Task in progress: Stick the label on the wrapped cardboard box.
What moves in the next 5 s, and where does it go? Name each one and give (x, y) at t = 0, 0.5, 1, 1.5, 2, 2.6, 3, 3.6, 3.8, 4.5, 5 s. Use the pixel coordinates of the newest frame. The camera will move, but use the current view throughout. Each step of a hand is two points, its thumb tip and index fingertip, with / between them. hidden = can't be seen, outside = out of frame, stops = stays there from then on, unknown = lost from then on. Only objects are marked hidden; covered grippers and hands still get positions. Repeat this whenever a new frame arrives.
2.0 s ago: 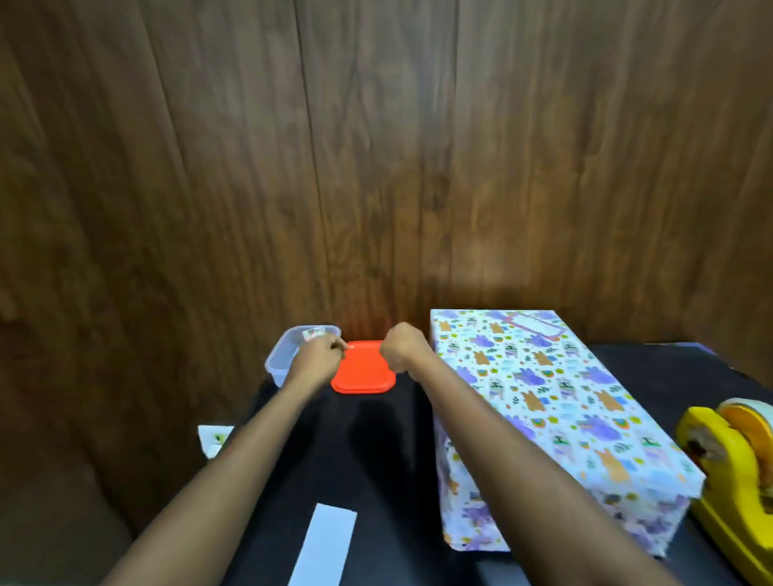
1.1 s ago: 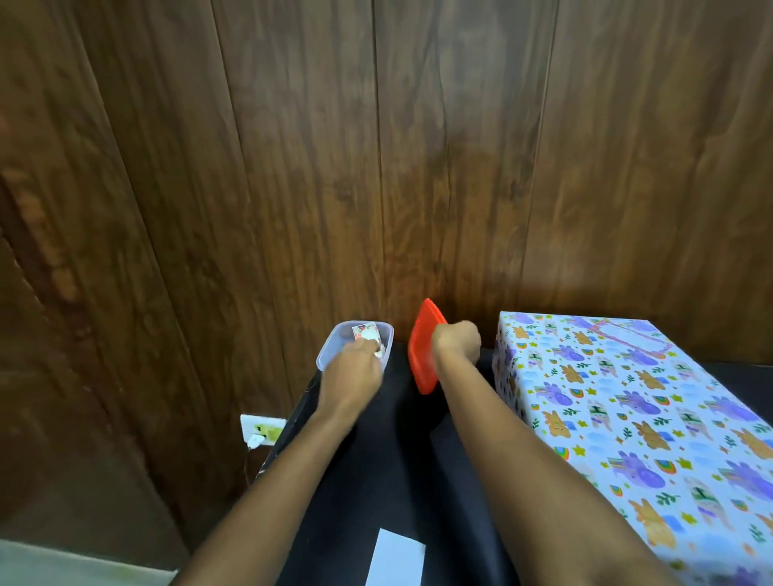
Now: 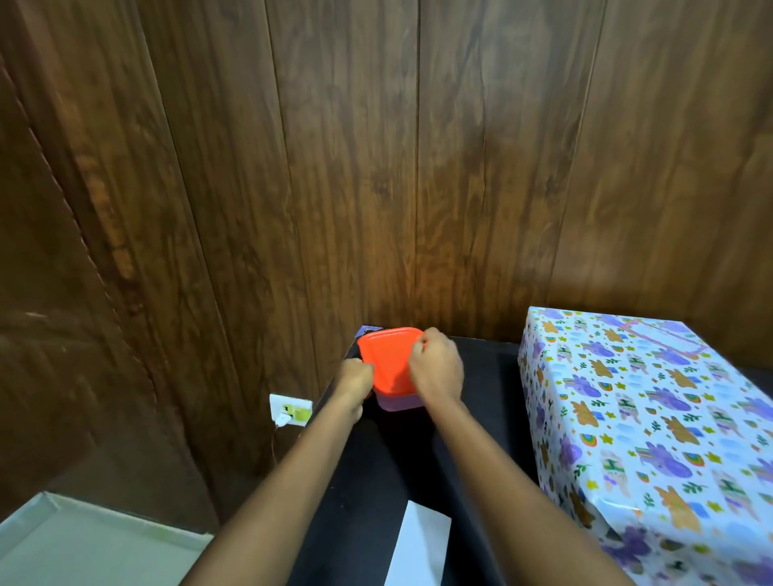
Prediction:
orange-red plastic lid: (395, 360) (401, 347) (411, 346) (424, 343) (430, 365) (429, 383) (396, 358) (388, 338) stops
clear plastic container: (397, 394) (405, 388) hidden hidden hidden hidden (393, 404) (388, 367) (387, 366) (393, 362) (393, 362)
left hand: (372, 372)/(379, 371) (379, 359)/(372, 352) (383, 353)/(384, 346) (422, 352)/(403, 355) (425, 378)/(414, 367) (412, 381)/(407, 374) (380, 355)/(376, 363) (364, 339)/(357, 345) (364, 337)/(358, 343) (422, 305)/(439, 304) outside
right hand: (422, 343)/(420, 343) (444, 363)/(436, 361) (449, 353)/(433, 360) (493, 323)/(451, 355) (488, 302)/(471, 324) (438, 281)/(452, 318) (425, 336)/(435, 349) (403, 348)/(423, 328) (402, 345)/(421, 326) (520, 317)/(500, 308) outside

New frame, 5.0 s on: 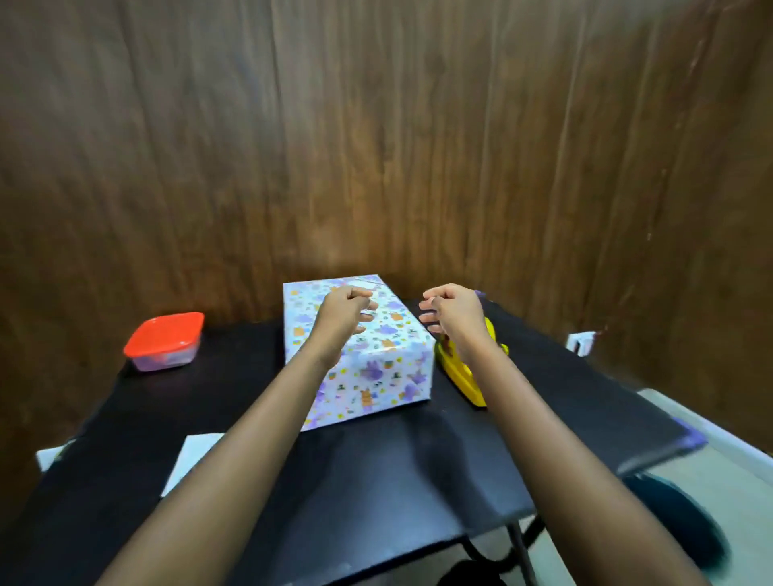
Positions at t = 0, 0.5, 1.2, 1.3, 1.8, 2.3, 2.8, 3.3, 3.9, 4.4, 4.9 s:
yellow tape dispenser: (465, 365) (473, 353) (552, 349) stops
gift-wrapped cardboard box: (356, 346) (356, 346) (356, 346) (356, 346) (356, 346) (356, 346) (356, 346) (347, 339) (351, 330) stops
left hand: (364, 296)/(373, 297) (463, 324)/(470, 321) (514, 331)/(514, 327) (514, 332)/(514, 327) (517, 331)/(517, 327) (517, 328)/(520, 325) (422, 330)/(422, 316) (329, 365)/(296, 338) (317, 356)/(296, 326) (282, 361)/(283, 338) (190, 471)/(169, 444)
right hand: (437, 304)/(425, 300) (472, 366)/(497, 356) (565, 359)/(588, 349) (565, 357)/(588, 346) (569, 352)/(591, 342) (569, 347)/(599, 331) (472, 344)/(475, 341) (411, 358)/(403, 343) (412, 344)/(405, 329) (414, 362)/(411, 351) (212, 448)/(218, 427)

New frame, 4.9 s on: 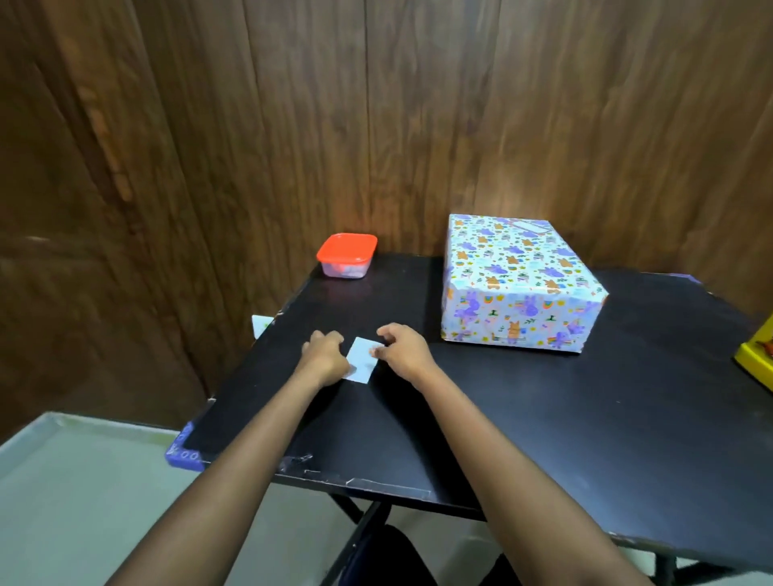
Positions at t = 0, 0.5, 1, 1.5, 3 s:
white label backing paper: (361, 360) (372, 318) (437, 250) (610, 233) outside
left hand: (353, 364)/(340, 338) (368, 320)/(370, 315) (426, 236)/(436, 223) (602, 207)/(617, 190) outside
right hand: (371, 352)/(377, 337) (371, 316)/(370, 298) (449, 236)/(445, 226) (649, 197)/(623, 186) outside

